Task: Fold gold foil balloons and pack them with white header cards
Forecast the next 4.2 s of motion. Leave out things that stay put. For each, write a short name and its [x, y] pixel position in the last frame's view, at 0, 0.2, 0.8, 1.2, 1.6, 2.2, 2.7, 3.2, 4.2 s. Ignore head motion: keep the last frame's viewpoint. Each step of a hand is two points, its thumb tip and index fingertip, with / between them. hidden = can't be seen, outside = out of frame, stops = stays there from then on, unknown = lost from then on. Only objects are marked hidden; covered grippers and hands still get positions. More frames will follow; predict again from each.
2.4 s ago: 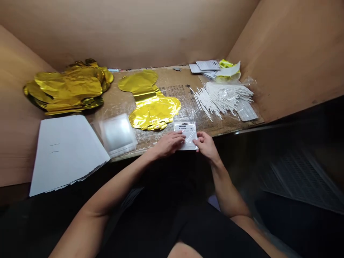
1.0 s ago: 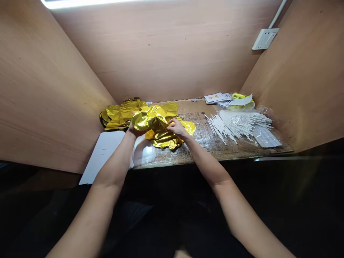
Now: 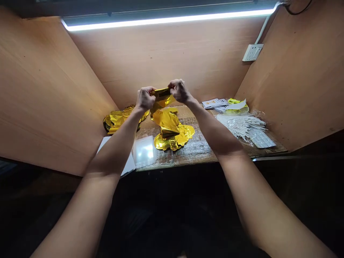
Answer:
gold foil balloon: [162, 99] [163, 110] [182, 151] [188, 153] [185, 152] [176, 169] [170, 164] [170, 167] [161, 176]
white header card: [105, 145] [105, 145] [105, 145] [105, 145] [105, 145] [105, 145] [105, 145] [105, 145] [110, 158]
right hand: [168, 89]/[168, 90] [182, 118]/[180, 121] [192, 167]/[189, 169] [193, 154]/[193, 157] [190, 160]/[189, 160] [178, 162]/[177, 161] [173, 161]/[172, 161] [173, 159]/[172, 157] [162, 170]/[167, 173]

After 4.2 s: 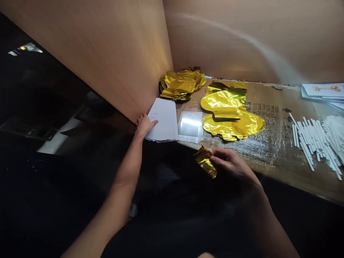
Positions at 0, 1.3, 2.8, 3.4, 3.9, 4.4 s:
gold foil balloon: [206, 161] [215, 169] hidden hidden hidden hidden
white header card: [161, 120] [205, 160] [225, 154] [219, 153] [221, 154] [212, 119]
clear plastic bag: hidden [192, 124] [192, 124] [188, 123] [185, 122] hidden
left hand: [157, 121]/[148, 115] [203, 144]/[199, 146] [227, 141]/[217, 138] [183, 121]/[176, 118] [187, 113]/[181, 110] unknown

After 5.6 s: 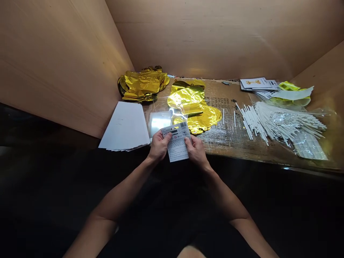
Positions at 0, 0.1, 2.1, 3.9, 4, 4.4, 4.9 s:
white header card: [177, 142] [178, 142] [218, 136] [213, 141] [212, 140] [211, 142] [273, 83]
clear plastic bag: [173, 122] [174, 122] [223, 134] [216, 141] [217, 140] [216, 141] [275, 77]
left hand: [174, 132]/[173, 129] [175, 134]/[174, 131] [217, 142]/[218, 145] [208, 144]/[211, 147] [207, 147]/[208, 150] [209, 152]/[209, 152] [184, 111]/[183, 111]
right hand: [185, 137]/[184, 144] [184, 137]/[183, 144] [213, 150]/[210, 150] unknown

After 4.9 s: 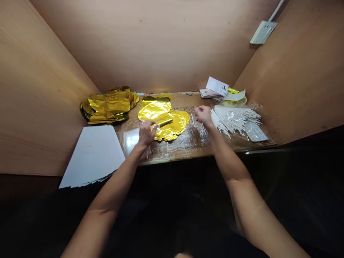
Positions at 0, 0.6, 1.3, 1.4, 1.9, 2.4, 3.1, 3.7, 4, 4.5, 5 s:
gold foil balloon: [156, 113] [164, 117] [180, 102] [183, 103] [181, 141] [183, 144] [175, 142] [168, 153] [163, 159] [151, 165] [140, 166]
white header card: [94, 153] [94, 153] [94, 153] [94, 153] [94, 153] [94, 153] [94, 153] [94, 153] [94, 153] [100, 151] [96, 149]
left hand: [157, 123]/[156, 124] [161, 109]/[156, 106] unknown
right hand: [192, 105]/[193, 109] [169, 101]/[175, 108] [187, 86]/[189, 84] [191, 94]/[190, 92] [191, 159]/[188, 160] [192, 146]/[191, 146] [178, 143]/[182, 147] [168, 146]/[167, 143] [166, 152]/[164, 152] [157, 159]/[163, 161] [148, 160]/[153, 161]

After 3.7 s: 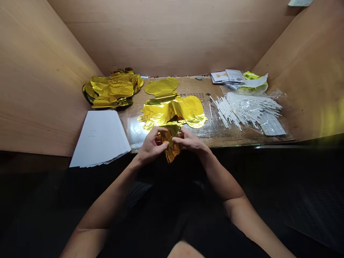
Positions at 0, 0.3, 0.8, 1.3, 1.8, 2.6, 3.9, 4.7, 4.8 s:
gold foil balloon: [171, 143] [167, 149] [158, 152] [148, 152] [144, 145] hidden hidden hidden hidden
white header card: [100, 137] [100, 137] [102, 137] [99, 134] [125, 133] [170, 153] [165, 143] [162, 158] [153, 167]
clear plastic bag: hidden hidden hidden hidden [137, 130] [137, 130] [137, 130] [127, 133] [125, 131]
left hand: [170, 143]/[167, 132] [162, 145]/[162, 144] [110, 135]/[102, 128] [88, 138]/[77, 134] [120, 139]/[124, 136] [161, 140]/[159, 145] [162, 134]/[159, 130] [120, 115]/[119, 121] [128, 118]/[127, 123]
right hand: [172, 135]/[171, 132] [169, 142]/[167, 142] [160, 148]/[166, 151] [151, 149]/[156, 151] [148, 140]/[150, 142] [168, 141]/[169, 141] [171, 136]/[167, 138] [164, 148]/[163, 150] [158, 153]/[155, 157]

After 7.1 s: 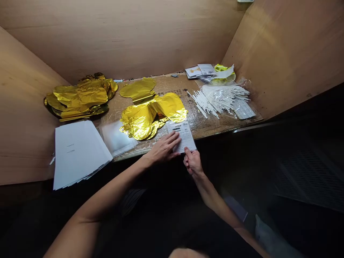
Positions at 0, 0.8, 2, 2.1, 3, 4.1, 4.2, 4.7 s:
white header card: [182, 137] [181, 124] [181, 129] [189, 91] [208, 69] stops
clear plastic bag: [181, 135] [180, 123] [181, 128] [189, 91] [208, 69] stops
gold foil balloon: [154, 112] [154, 112] [154, 112] [154, 112] [151, 102] [170, 128] [170, 127] [167, 134]
left hand: [179, 153]/[181, 139] [176, 132]/[179, 131] [168, 139]/[172, 138] [156, 126]/[159, 125] unknown
right hand: [184, 146]/[186, 155] [181, 140]/[177, 141] [189, 124]/[191, 124] [195, 100]/[198, 100] [169, 99]/[174, 104] [179, 140]/[176, 141] [179, 133]/[178, 134] [175, 140]/[175, 140]

